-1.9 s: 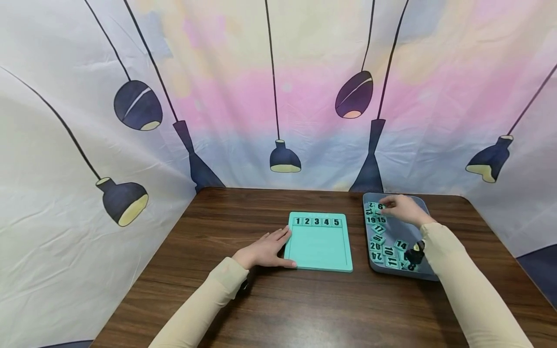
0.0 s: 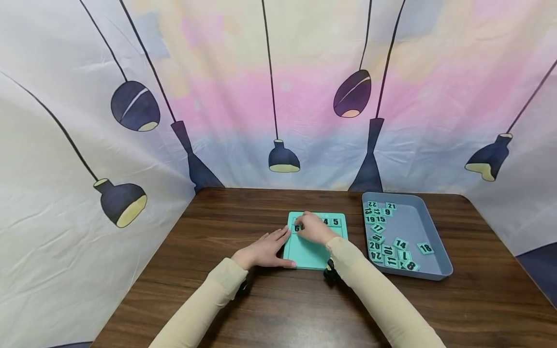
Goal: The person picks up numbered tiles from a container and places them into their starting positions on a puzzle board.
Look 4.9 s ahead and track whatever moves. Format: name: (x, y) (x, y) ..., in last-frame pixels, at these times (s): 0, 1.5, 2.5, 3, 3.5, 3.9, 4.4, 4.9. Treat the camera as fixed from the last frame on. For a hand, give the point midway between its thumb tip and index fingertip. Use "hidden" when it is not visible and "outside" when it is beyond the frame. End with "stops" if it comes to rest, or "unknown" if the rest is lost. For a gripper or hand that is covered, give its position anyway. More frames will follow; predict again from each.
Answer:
teal number 7 tile: (405, 255) (405, 255) (405, 255) (403, 256) (405, 250) (403, 242) stops
right hand: (288, 230) (348, 208) (400, 255) (398, 262) (396, 254) (394, 245) stops

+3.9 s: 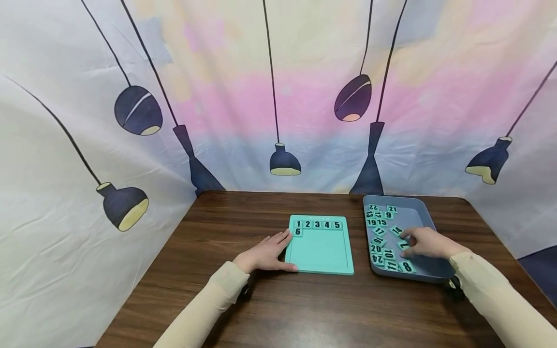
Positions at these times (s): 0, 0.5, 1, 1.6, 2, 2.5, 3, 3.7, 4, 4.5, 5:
teal number 7 tile: (404, 245) (404, 247) (404, 248) (391, 225) (367, 216) (336, 221) (318, 233) (308, 230) stops
right hand: (396, 247) (400, 252) (397, 251) (384, 228) (361, 218) (329, 222) (311, 233) (299, 233) (302, 232) (335, 217) (380, 211)

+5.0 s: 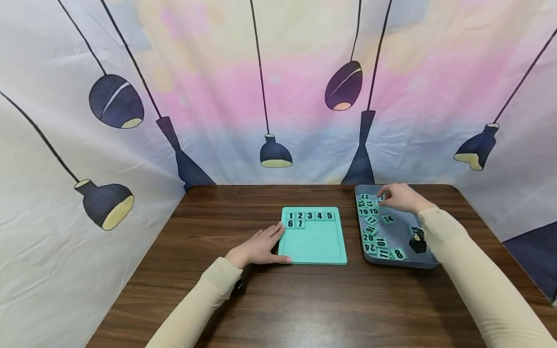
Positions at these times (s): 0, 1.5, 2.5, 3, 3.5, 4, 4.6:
teal number 8 tile: (399, 254) (399, 254) (399, 254) (399, 254) (399, 254) (398, 253) (394, 239)
teal number 10 tile: (380, 243) (382, 241) (386, 232) (387, 231) (388, 227) stops
right hand: (372, 201) (372, 241) (377, 235) (377, 235) (370, 232) (381, 251) (384, 241)

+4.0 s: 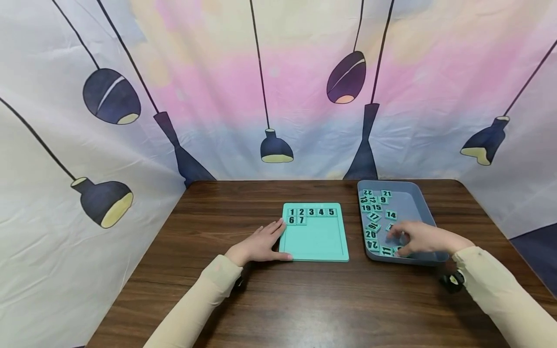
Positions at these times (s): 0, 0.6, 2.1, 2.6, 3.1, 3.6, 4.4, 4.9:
teal number 8 tile: (401, 250) (397, 237) (382, 216) (345, 209) (325, 216) (319, 221) (311, 220) (311, 221)
right hand: (384, 249) (387, 239) (375, 219) (339, 211) (318, 219) (312, 223) (303, 222) (323, 196)

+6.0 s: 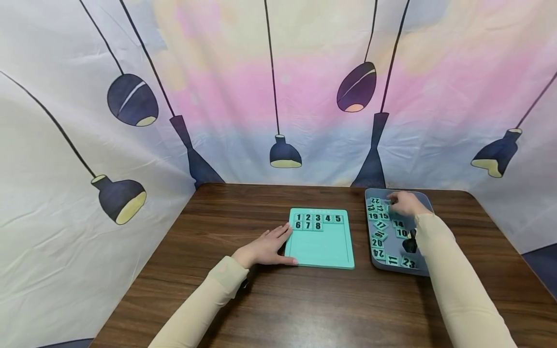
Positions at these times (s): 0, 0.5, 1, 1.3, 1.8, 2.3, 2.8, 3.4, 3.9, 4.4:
teal number 9 tile: (391, 208) (391, 209) (393, 206) (390, 198) (359, 193) (343, 203) (338, 220) (337, 230) (330, 227) (328, 226)
right hand: (383, 203) (384, 210) (386, 206) (381, 198) (351, 194) (335, 204) (329, 222) (327, 231) (321, 229) (318, 229)

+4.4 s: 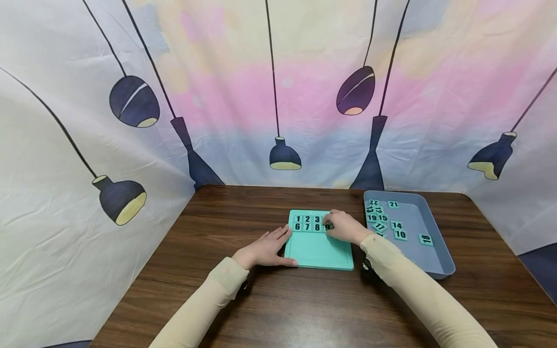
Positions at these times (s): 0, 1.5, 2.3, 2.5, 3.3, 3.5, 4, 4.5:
teal number 10 tile: (399, 234) (399, 234) (399, 235) (399, 232) (383, 206) (370, 206) (346, 218) (340, 227)
right hand: (317, 230) (394, 230) (394, 237) (393, 235) (378, 209) (366, 208) (340, 218) (334, 228)

